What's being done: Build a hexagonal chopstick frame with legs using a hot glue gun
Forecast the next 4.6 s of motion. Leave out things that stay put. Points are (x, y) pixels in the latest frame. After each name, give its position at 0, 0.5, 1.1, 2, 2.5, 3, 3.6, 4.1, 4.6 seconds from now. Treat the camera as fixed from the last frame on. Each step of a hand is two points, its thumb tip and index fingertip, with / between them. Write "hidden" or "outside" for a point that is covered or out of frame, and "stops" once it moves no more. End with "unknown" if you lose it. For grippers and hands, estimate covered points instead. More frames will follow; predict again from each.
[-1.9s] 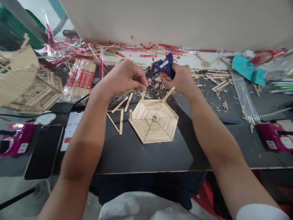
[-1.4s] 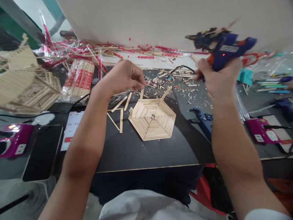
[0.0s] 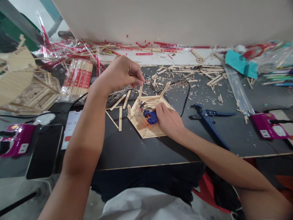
blue hot glue gun: (150, 116) (150, 115) (149, 115) (153, 115) (166, 112) (179, 101) (193, 91) (188, 89) (189, 86)
left hand: (144, 84)/(142, 84) (144, 84)/(142, 84) (145, 84)/(143, 83) (141, 83)/(142, 82) (142, 86)/(141, 83) (129, 77)/(131, 76) (128, 101)/(126, 102) outside outside
right hand: (159, 112)/(157, 114) (158, 111)/(156, 113) (158, 110)/(155, 113) (161, 111)/(158, 113) (161, 111)/(164, 108) (170, 106)/(174, 106) (190, 94)/(193, 100) (186, 90)/(189, 94) (190, 89)/(193, 87)

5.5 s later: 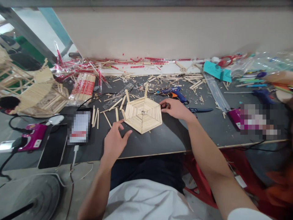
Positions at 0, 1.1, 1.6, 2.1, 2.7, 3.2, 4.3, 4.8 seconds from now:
blue hot glue gun: (174, 93) (174, 93) (174, 93) (174, 93) (174, 93) (174, 93) (172, 92) (177, 83)
short double chopstick leg: (117, 115) (114, 115) (125, 102) (147, 76) (160, 79) (152, 85) (140, 93) hidden
left hand: (129, 131)/(123, 130) (115, 123)/(112, 129) unknown
right hand: (162, 110)/(159, 107) (154, 110)/(155, 104) (156, 106)/(156, 103) (158, 77)/(160, 72) (158, 80)/(161, 79) (150, 85)/(152, 83) (169, 96)/(179, 93) (174, 90)/(179, 86)

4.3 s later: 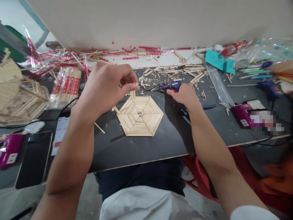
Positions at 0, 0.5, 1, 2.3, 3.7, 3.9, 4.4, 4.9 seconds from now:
blue hot glue gun: (171, 87) (176, 76) (166, 82) (166, 81) (167, 81) (171, 78) (168, 86) (179, 88)
short double chopstick leg: (133, 94) hidden hidden (135, 103) hidden (141, 90) (138, 90) (145, 93)
left hand: (139, 86)/(135, 88) (141, 92)/(139, 93) (138, 94)/(137, 94) (141, 95)/(137, 98) unknown
right hand: (168, 91)/(178, 88) (173, 85)/(178, 80) (169, 90)/(170, 88) (170, 88)/(167, 86) (171, 88)/(168, 85) (171, 87)/(172, 85) (167, 82)/(166, 84) (153, 93)/(152, 91)

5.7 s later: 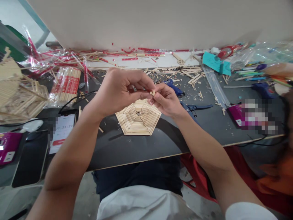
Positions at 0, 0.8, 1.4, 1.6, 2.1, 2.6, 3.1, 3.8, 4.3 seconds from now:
short double chopstick leg: (152, 94) (161, 84) (162, 80) (158, 77) (150, 90) (150, 91) stops
left hand: (152, 92)/(152, 90) (146, 86)/(144, 86) (141, 89)/(144, 93) (141, 90)/(142, 93) (127, 78)/(125, 77) (127, 77)/(121, 78) (127, 80)/(122, 79) (128, 81)/(123, 80) (130, 83)/(125, 83)
right hand: (155, 96)/(152, 93) (165, 87)/(161, 83) (165, 78)/(160, 78) (158, 77)/(158, 76) (147, 94)/(150, 90) (150, 93)/(151, 93) (151, 93)/(150, 93) stops

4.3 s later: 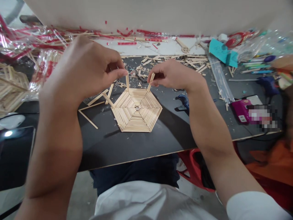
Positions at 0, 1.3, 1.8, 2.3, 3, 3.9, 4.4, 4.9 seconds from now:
left hand: (127, 71)/(121, 72) (144, 79)/(151, 74) (144, 83)/(149, 79) (143, 81)/(146, 80) unknown
right hand: (153, 84)/(152, 87) (151, 85)/(151, 85) (153, 83)/(151, 81) (153, 81)/(152, 80) (152, 84)/(150, 82) (155, 83)/(151, 82) (153, 82)/(154, 81) (151, 82)/(156, 81)

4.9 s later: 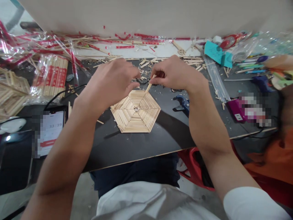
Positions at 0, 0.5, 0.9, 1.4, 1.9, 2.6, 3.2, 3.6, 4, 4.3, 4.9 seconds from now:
blue hot glue gun: hidden hidden hidden hidden hidden (177, 80) (177, 80) (177, 80) (177, 80) (177, 80) (168, 76)
left hand: (136, 82)/(139, 80) (137, 83)/(138, 82) (138, 84)/(138, 82) (138, 85)/(138, 83) (138, 86)/(137, 84) (135, 98)/(131, 105) (136, 100)/(136, 103) (143, 77)/(149, 72) (144, 79)/(153, 81) (143, 79)/(150, 83) (139, 79)/(149, 79)
right hand: (149, 85)/(154, 83) (146, 84)/(154, 83) (145, 83)/(154, 83) (144, 80)/(154, 83) (146, 80)/(155, 85) (146, 84)/(148, 86) (143, 84)/(148, 87) (145, 86)/(149, 86) (145, 87)/(148, 88) (146, 87)/(147, 88) (167, 75)/(168, 74)

